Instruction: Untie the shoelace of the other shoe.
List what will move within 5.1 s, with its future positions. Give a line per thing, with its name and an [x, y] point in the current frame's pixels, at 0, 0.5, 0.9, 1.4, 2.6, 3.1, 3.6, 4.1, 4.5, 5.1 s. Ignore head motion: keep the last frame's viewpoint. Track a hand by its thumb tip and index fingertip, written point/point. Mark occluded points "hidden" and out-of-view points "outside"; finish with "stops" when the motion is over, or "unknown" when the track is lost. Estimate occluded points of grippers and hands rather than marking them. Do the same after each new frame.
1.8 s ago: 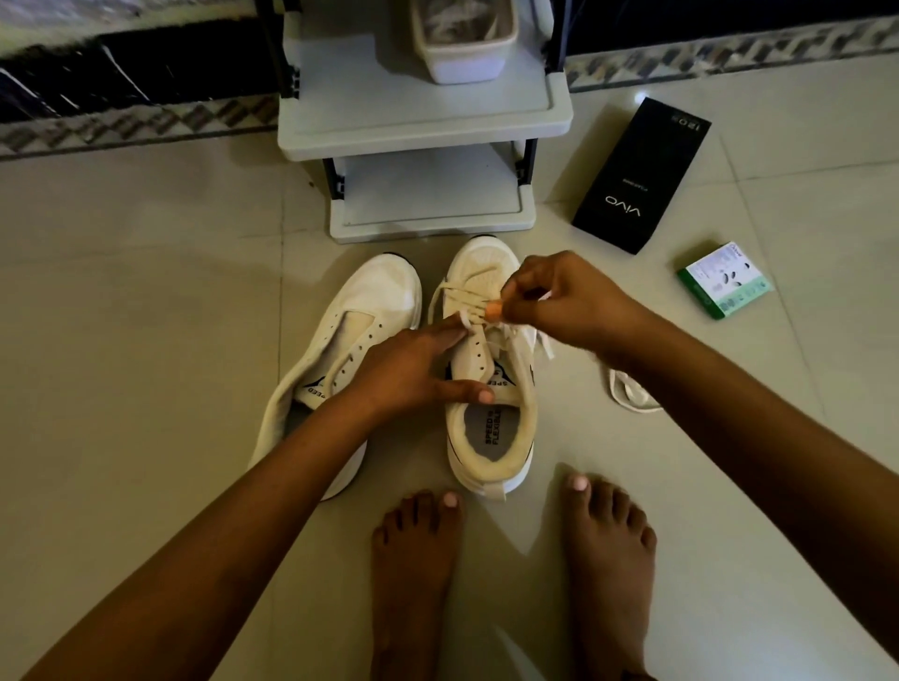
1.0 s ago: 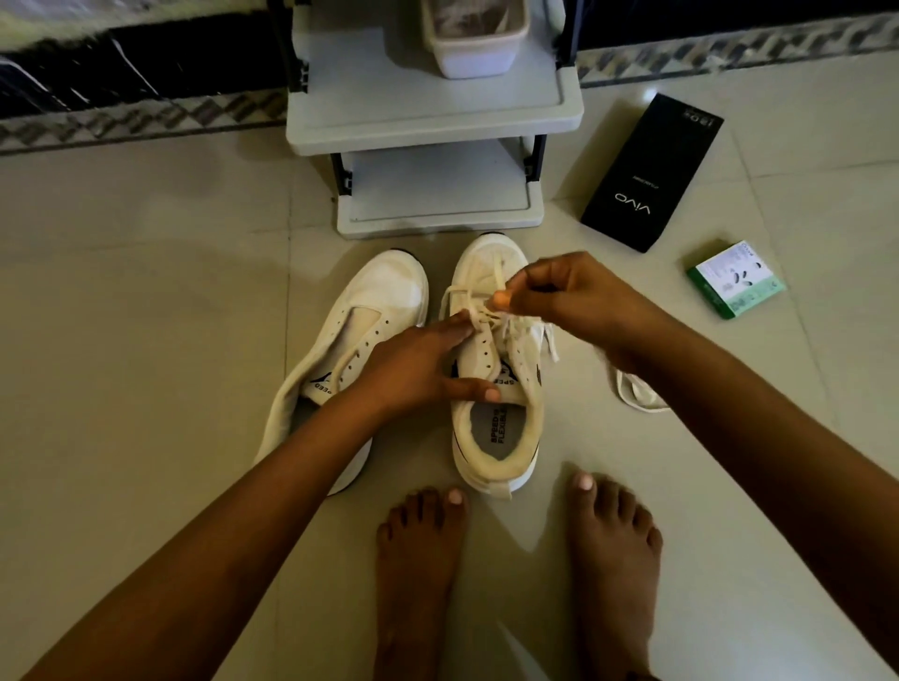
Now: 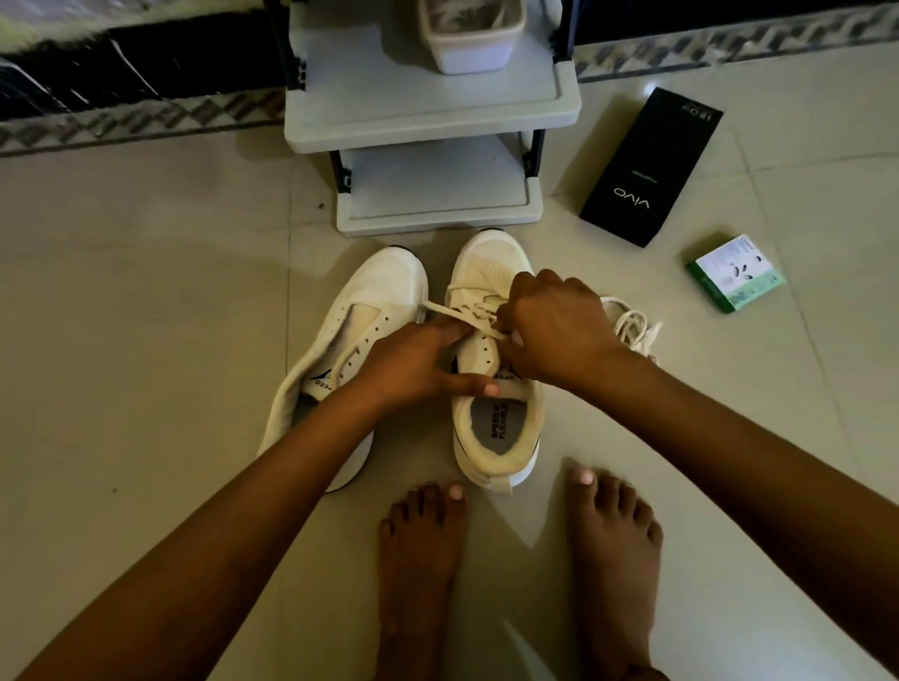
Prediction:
white shoelace: [479, 316] [487, 310] [478, 307] [516, 258] [505, 302] stops
left hand: [498, 383]/[489, 320] [500, 382]/[492, 320] [501, 385]/[490, 319] [505, 383]/[486, 308] [512, 343]/[504, 298] [492, 341]/[487, 329] [491, 319]/[484, 308] [483, 317]/[466, 303] [487, 343]/[488, 316] [482, 320]/[477, 313]
right hand: [490, 334]/[495, 308] [485, 331]/[486, 300] [481, 311]/[487, 315] [589, 129]/[572, 146] [495, 378]/[517, 315] [471, 395]/[508, 311] [475, 390]/[511, 309] [472, 391]/[513, 307] stops

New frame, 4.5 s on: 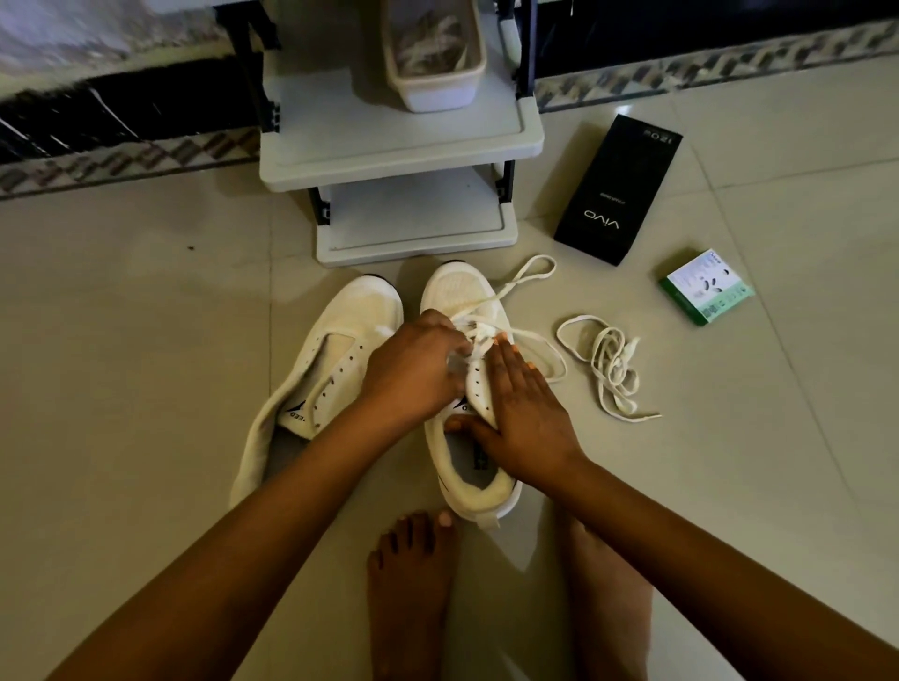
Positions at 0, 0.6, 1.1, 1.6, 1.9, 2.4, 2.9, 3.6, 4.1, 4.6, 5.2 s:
left hand: [468, 368]/[468, 340] [462, 345]/[457, 337] [467, 362]/[472, 340] [474, 351]/[483, 328] [464, 350]/[461, 342] [465, 363]/[469, 337] [491, 355]/[487, 325] [474, 311]/[473, 313] [467, 350]/[466, 337] [472, 352]/[466, 345] [457, 397]/[445, 310]
right hand: [442, 409]/[491, 330] [448, 413]/[490, 330] [443, 414]/[485, 334] [448, 414]/[487, 335] [447, 416]/[488, 339] [443, 414]/[488, 334] [444, 411]/[489, 335] [449, 408]/[493, 333] [448, 410]/[491, 333] [449, 411]/[492, 334] [463, 395]/[487, 335]

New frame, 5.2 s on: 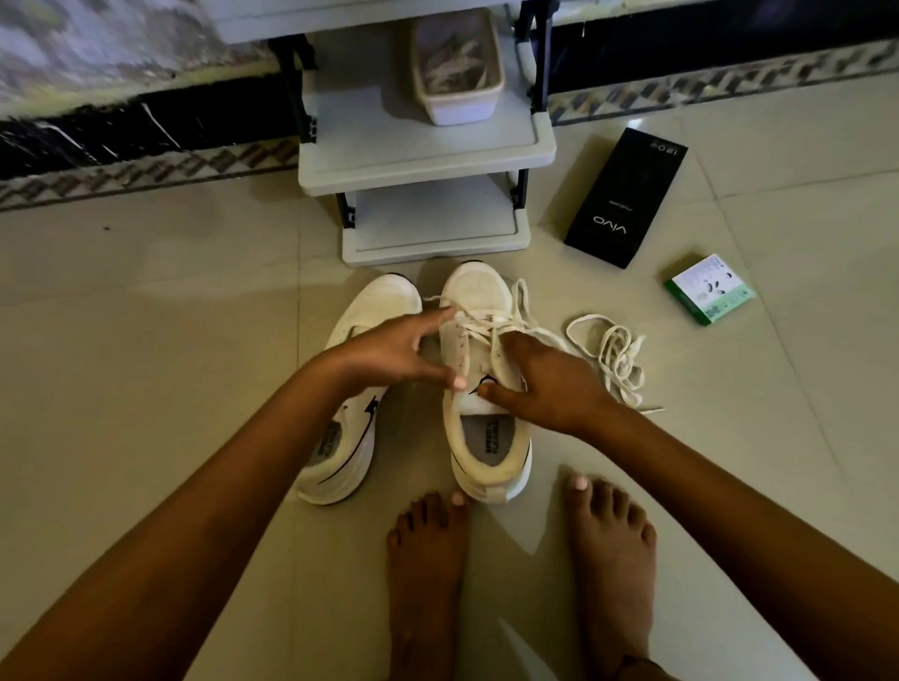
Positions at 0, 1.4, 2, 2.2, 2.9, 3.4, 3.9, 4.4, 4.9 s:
white shoelace: [492, 323] [469, 331] [460, 333] [467, 326] [462, 329] [457, 336] [447, 337] [449, 307] [461, 331]
left hand: [473, 383]/[462, 305] [489, 405]/[483, 335] [486, 405]/[481, 341] [488, 406]/[476, 336] [490, 406]/[475, 337] [488, 403]/[480, 349] [497, 405]/[481, 348] [490, 406]/[474, 337] [499, 406]/[483, 336]
right hand: [479, 383]/[501, 329] [473, 348]/[479, 332] [480, 365]/[475, 334] [480, 336]/[487, 324] [477, 338]/[480, 337] [477, 349]/[482, 339] [470, 363]/[465, 336] [459, 313]/[446, 308] [482, 348]/[484, 330]

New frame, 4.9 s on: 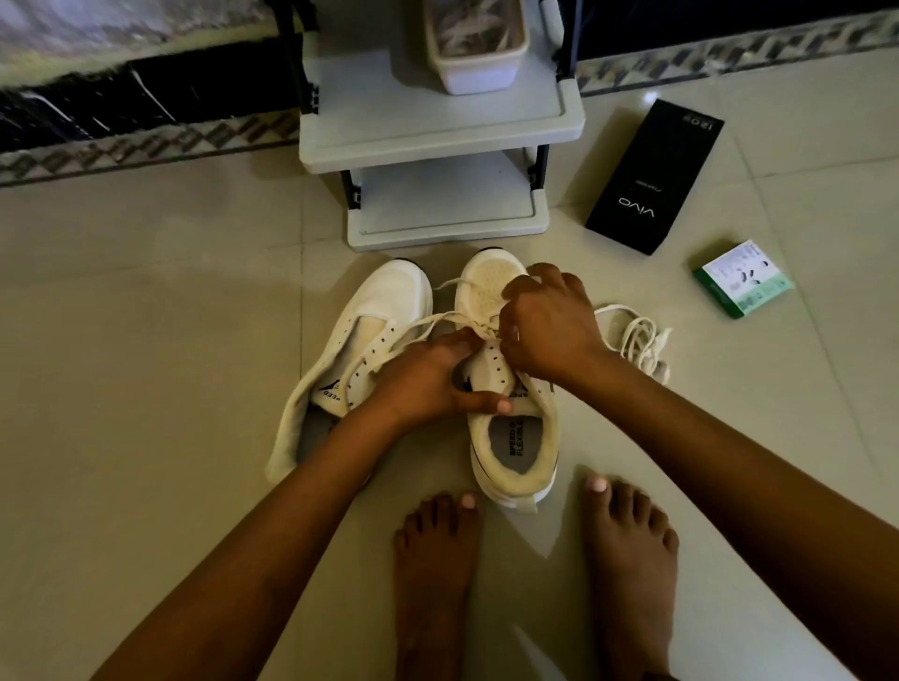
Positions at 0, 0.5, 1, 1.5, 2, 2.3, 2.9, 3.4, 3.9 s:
left hand: [516, 406]/[499, 328] [508, 403]/[489, 321] [495, 390]/[486, 325] [517, 404]/[491, 336] stops
right hand: [497, 341]/[499, 321] [504, 276]/[510, 230] [494, 347]/[506, 311] [493, 320]/[498, 315] [504, 322]/[510, 310] [475, 311]/[491, 322] [470, 302]/[484, 320] [505, 321]/[515, 318] [506, 338]/[509, 318]

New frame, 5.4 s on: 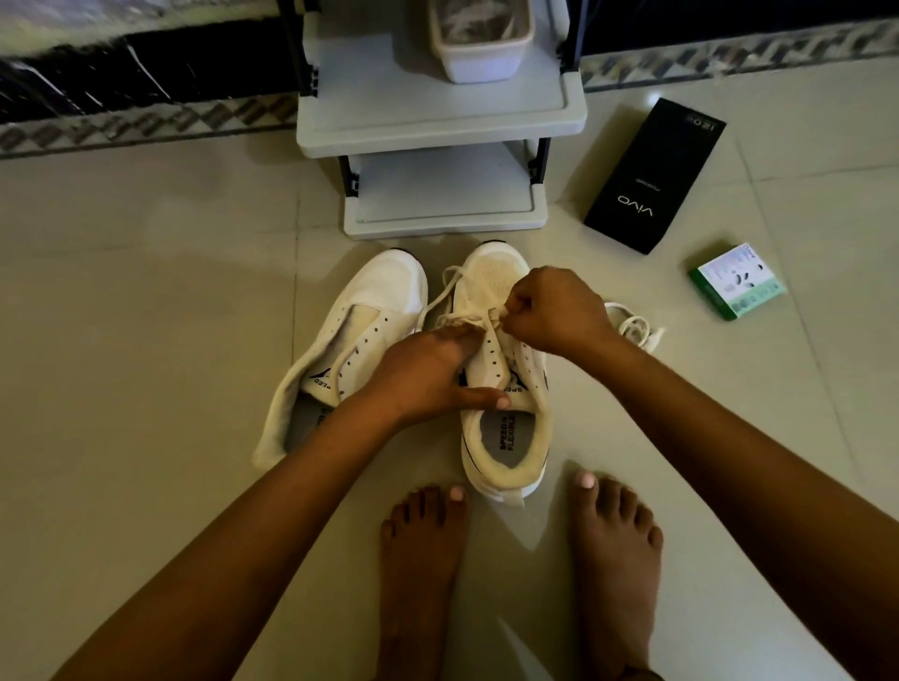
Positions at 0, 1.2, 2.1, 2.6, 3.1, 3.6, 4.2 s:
white shoelace: [472, 315] [475, 318] [462, 286] [462, 286] [476, 268] [511, 319] [515, 321]
left hand: [509, 394]/[491, 325] [510, 394]/[490, 317] [509, 395]/[487, 327] [493, 360]/[481, 308] [500, 341]/[491, 306] [495, 330]/[495, 310] [487, 326]/[492, 308]
right hand: [500, 314]/[505, 310] [503, 317]/[504, 303] [502, 328]/[518, 255] [490, 376]/[515, 305] [487, 392]/[519, 314] [491, 387]/[520, 313] [490, 385]/[521, 313]

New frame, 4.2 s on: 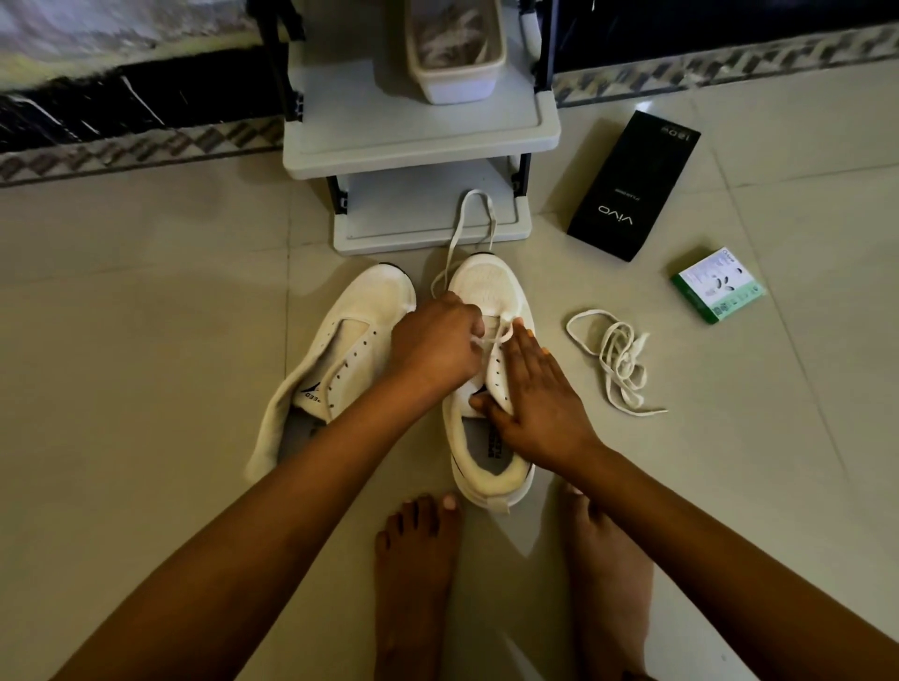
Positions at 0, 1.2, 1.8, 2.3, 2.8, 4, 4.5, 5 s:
white shoelace: [492, 331] [493, 338] [508, 326] [519, 319] [504, 332] [509, 336] [510, 318] [531, 298]
left hand: [473, 336]/[478, 318] [474, 338]/[481, 335] [500, 326]/[505, 312] [507, 323]/[515, 317] [477, 329]/[483, 325] [481, 343]/[484, 326] [487, 342]/[494, 308] [507, 320]/[513, 314]

